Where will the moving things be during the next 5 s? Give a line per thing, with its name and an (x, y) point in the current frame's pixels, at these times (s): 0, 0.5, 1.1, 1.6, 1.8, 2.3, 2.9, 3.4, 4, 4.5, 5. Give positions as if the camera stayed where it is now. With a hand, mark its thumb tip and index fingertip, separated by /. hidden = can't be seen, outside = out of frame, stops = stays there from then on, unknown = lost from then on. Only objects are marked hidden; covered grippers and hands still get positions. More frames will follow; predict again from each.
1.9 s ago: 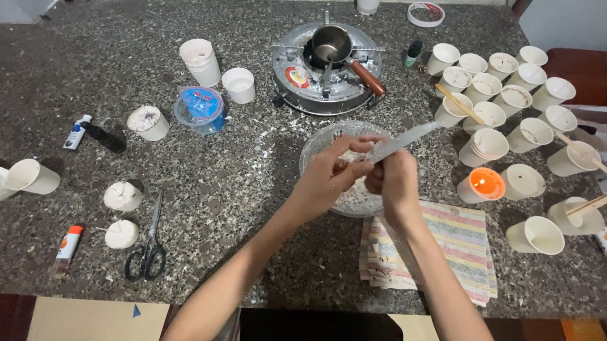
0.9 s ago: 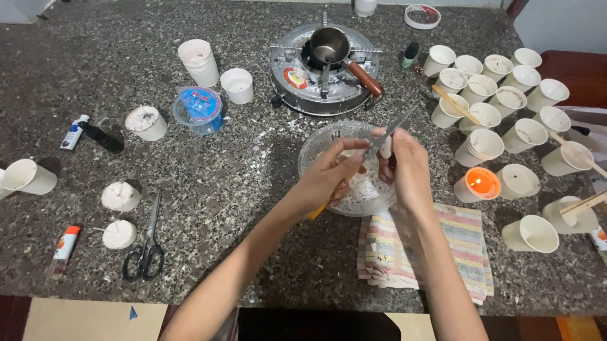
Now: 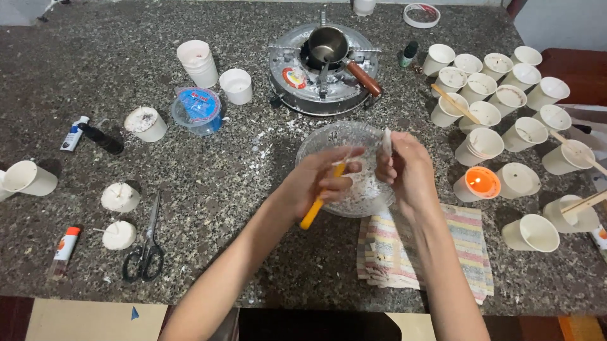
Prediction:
knife with yellow handle: (343, 165) (342, 163) (348, 156) (361, 168) (361, 166) (353, 158) (367, 168) (356, 154) (364, 167) (359, 154) (367, 166)
small white wax piece: (387, 143) (378, 145) (386, 136) (375, 143) (378, 140) (390, 140) (381, 142) (377, 145) (372, 149) stops
left hand: (349, 152)/(366, 151) (346, 153)/(354, 165) (343, 143)/(356, 157) (371, 177)/(366, 141) (372, 173)/(363, 168) (349, 149)/(364, 163) (369, 177)/(369, 132) (360, 164)/(365, 141) (368, 174)/(371, 142) (359, 160)/(364, 147) (370, 173)/(372, 144)
right hand: (396, 139)/(388, 143) (388, 139)/(382, 153) (394, 135)/(383, 140) (380, 138)/(381, 151) (384, 139)/(383, 153) (399, 136)/(391, 140) (386, 136)/(380, 151) (376, 142)/(375, 154) (374, 142)/(372, 157) (372, 146)/(368, 161) (377, 142)/(371, 160)

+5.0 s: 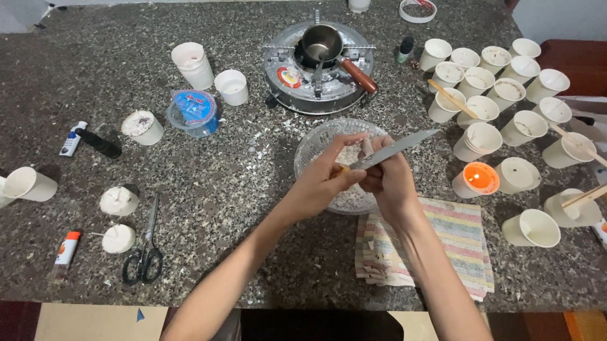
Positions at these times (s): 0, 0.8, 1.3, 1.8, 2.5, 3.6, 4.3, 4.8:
knife with yellow handle: (361, 164) (367, 167) (365, 165) (362, 156) (343, 129) (334, 136) (339, 133) (344, 139)
small white wax piece: (367, 147) (371, 146) (367, 148) (363, 145) (380, 128) (365, 133) (355, 131) (348, 124)
left hand: (364, 171)/(366, 141) (367, 176)/(367, 140) (364, 170)/(366, 139) (364, 162)/(361, 147) (353, 145)/(346, 116) (332, 135)/(350, 132) (341, 145)/(345, 113) (343, 151)/(344, 116)
right hand: (372, 139)/(366, 158) (379, 143)/(369, 157) (376, 141)/(366, 155) (363, 151)/(355, 154) (392, 115)/(383, 130) (365, 122)/(355, 138) (362, 133)/(355, 149) (364, 134)/(350, 130)

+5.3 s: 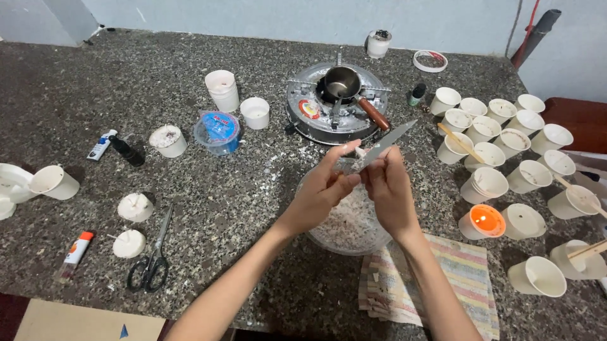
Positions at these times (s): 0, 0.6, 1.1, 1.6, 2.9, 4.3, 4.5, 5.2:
knife with yellow handle: (358, 167) (352, 159) (362, 167) (354, 165) (368, 188) (374, 188) (373, 183) (382, 194)
small white wax piece: (360, 152) (361, 162) (367, 153) (363, 162) (380, 168) (377, 177) (373, 177) (388, 173)
left hand: (357, 176)/(358, 141) (350, 167)/(357, 154) (360, 179)/(367, 148) (352, 170)/(363, 158) (373, 195)/(379, 169) (373, 196)/(374, 179) (371, 190)/(367, 181) (379, 199)/(388, 167)
right hand: (375, 157)/(369, 170) (363, 164)/(363, 161) (376, 168)/(381, 167) (365, 167)/(373, 164) (381, 161)/(365, 167) (384, 159)/(367, 169) (380, 165)/(367, 174) (391, 159)/(374, 165)

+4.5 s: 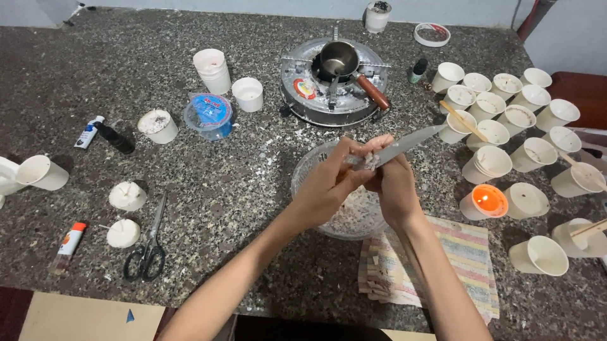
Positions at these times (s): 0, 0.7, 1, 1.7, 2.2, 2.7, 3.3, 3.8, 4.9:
knife with yellow handle: (371, 164) (380, 175) (380, 174) (371, 161) (379, 175) (381, 176) (374, 157) (357, 144) (350, 141)
small white wax piece: (371, 158) (386, 154) (384, 154) (369, 157) (386, 155) (384, 157) (376, 145) (369, 138) (355, 141)
left hand: (369, 172)/(365, 163) (377, 181)/(386, 147) (377, 179)/(388, 146) (367, 166)/(365, 160) (377, 184)/(387, 151) (377, 183)/(383, 153) (366, 166)/(377, 138) (351, 150)/(361, 120) (355, 151)/(356, 125)
right hand: (378, 146)/(364, 155) (389, 138)/(372, 145) (387, 138)/(375, 147) (374, 147)/(368, 158) (386, 141)/(377, 143) (382, 143)/(377, 145) (379, 141)/(368, 142) (377, 138)/(369, 132) (364, 147)/(356, 147)

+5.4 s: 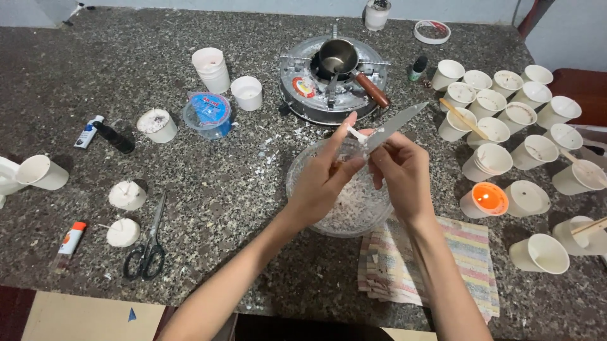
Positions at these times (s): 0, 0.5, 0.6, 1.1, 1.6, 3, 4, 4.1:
knife with yellow handle: (365, 149) (356, 143) (355, 142) (350, 137) (358, 144) (363, 148) (361, 144) (359, 143)
left hand: (360, 159)/(352, 115) (355, 154)/(354, 118) (353, 151)/(355, 118) (349, 147)/(352, 122) (354, 153)/(357, 120) (358, 154)/(365, 120) (355, 152)/(360, 137) (355, 152)/(357, 139)
right hand: (372, 147)/(360, 143) (369, 147)/(362, 151) (369, 144)/(363, 149) (365, 145)/(357, 143) (367, 145)/(360, 152) (373, 145)/(364, 150) (377, 146)/(354, 165) (376, 145)/(354, 169)

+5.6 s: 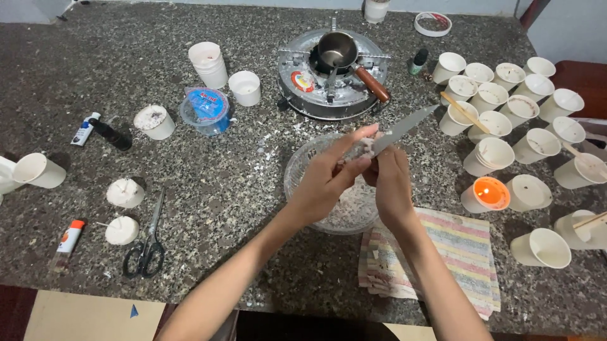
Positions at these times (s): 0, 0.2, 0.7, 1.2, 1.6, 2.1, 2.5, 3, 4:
right hand: (375, 143)/(370, 171) (373, 142)/(367, 169) (381, 141)/(370, 170) (388, 136)/(370, 168) (379, 146)/(364, 171) (384, 143)/(368, 166) (385, 140)/(371, 162) (388, 140)/(370, 156) (389, 138)/(377, 162)

